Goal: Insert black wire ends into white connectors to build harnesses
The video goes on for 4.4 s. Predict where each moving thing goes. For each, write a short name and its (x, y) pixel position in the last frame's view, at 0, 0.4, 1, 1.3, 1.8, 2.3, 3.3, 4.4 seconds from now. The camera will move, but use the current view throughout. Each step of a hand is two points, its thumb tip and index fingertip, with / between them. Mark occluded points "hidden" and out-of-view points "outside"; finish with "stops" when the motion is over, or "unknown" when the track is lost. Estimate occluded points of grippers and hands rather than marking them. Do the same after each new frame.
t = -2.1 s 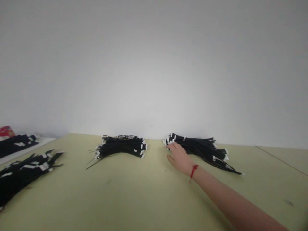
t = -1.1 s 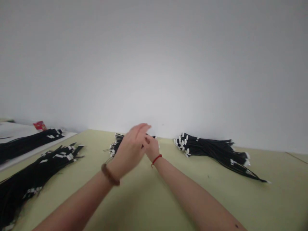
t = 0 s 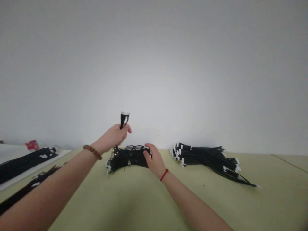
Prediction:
black wire harness with white connectors: (123, 133) (184, 167) (193, 176) (195, 165) (187, 162) (194, 178) (182, 172) (196, 186)
left hand: (130, 126)/(130, 133) (192, 135)/(198, 135) (209, 168)/(203, 169) (192, 154)/(197, 157) (180, 144)/(181, 143) (198, 164)/(188, 140) (180, 139)/(181, 148) (197, 150)/(193, 166)
right hand: (140, 154)/(141, 147) (184, 163)/(175, 157) (199, 155)/(199, 158) (210, 147)/(211, 154) (198, 164)/(195, 170) (199, 180)/(198, 166) (185, 165)/(185, 164) (213, 158)/(201, 143)

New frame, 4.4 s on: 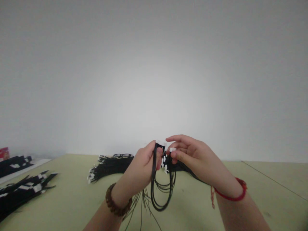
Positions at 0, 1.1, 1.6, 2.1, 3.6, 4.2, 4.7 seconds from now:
black wire harness with white connectors: (159, 173) (174, 226) (169, 230) outside outside (167, 226) (165, 219)
right hand: (171, 151)/(166, 142) (159, 184)/(160, 188) (160, 205)/(159, 206) unknown

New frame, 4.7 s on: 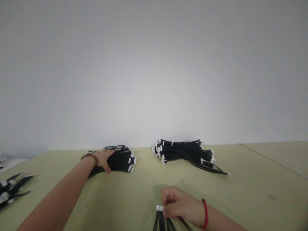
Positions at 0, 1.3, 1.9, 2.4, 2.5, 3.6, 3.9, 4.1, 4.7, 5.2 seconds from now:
black wire harness with white connectors: (164, 221) (164, 224) (169, 227) outside outside outside outside outside outside outside
left hand: (108, 172)/(114, 152) (112, 166)/(115, 157) (166, 192)/(160, 203) outside/(168, 224) outside/(165, 222) outside outside/(163, 230) (167, 223)/(162, 225) (168, 223)/outside (166, 223)/outside
right hand: (157, 205)/(162, 211) (157, 206)/(161, 211) (161, 197)/(160, 200) (160, 210)/(161, 214) (160, 211)/(162, 217) (159, 224)/outside (158, 220)/outside (158, 220)/outside (160, 216)/(172, 224) (164, 221)/(171, 230)

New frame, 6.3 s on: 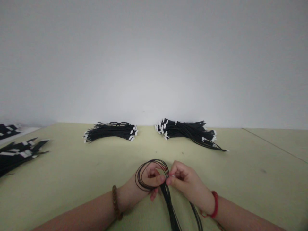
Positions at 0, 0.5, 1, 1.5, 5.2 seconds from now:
black wire harness with white connectors: (165, 189) (164, 187) (160, 183) (161, 184) (159, 178)
left hand: (169, 177)/(167, 180) (164, 172)/(169, 169) (159, 171)/(164, 164) (161, 174)/(168, 167) (157, 163)/(157, 155)
right hand: (165, 179)/(173, 180) (177, 191)/(170, 163) (170, 186)/(168, 192) (163, 179)/(168, 197) unknown

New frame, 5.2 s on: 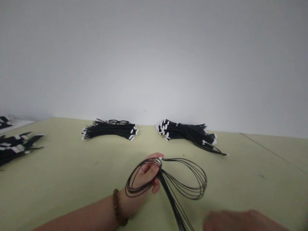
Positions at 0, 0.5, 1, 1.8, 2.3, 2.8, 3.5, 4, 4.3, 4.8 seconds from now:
black wire harness with white connectors: (164, 181) (163, 183) (165, 187) (168, 185) (163, 185) (164, 185) (165, 187) (165, 187) (166, 190) (168, 193)
left hand: (162, 166)/(161, 157) (166, 171)/(167, 162) (165, 171)/(168, 167) (166, 169)/(166, 164) (166, 174)/(167, 166) (166, 175)/(169, 167) (169, 177)/(171, 170) (171, 177)/(173, 171) (171, 176)/(173, 172) (172, 182)/(175, 176)

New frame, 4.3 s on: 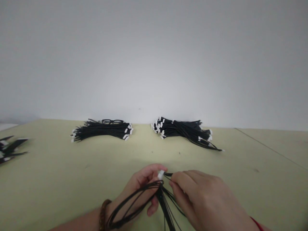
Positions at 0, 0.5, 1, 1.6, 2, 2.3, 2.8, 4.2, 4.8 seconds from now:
black wire harness with white connectors: (160, 194) (162, 196) (157, 183) (159, 193) (160, 194) (161, 198) (162, 201) (161, 189) (161, 190)
left hand: (164, 179)/(167, 172) (166, 184)/(170, 177) (159, 168)/(161, 168) (161, 182)/(165, 172) (161, 184)/(166, 173) (161, 181)/(168, 176) (159, 187)/(166, 177) (162, 175)/(162, 168) (159, 177)/(163, 170)
right hand: (177, 182)/(178, 195) (187, 186)/(181, 194) outside (183, 189)/(181, 196) (186, 189)/(178, 194) (176, 195)/(169, 190) (181, 188)/(181, 203) (174, 198)/(169, 213) (170, 189)/(174, 205)

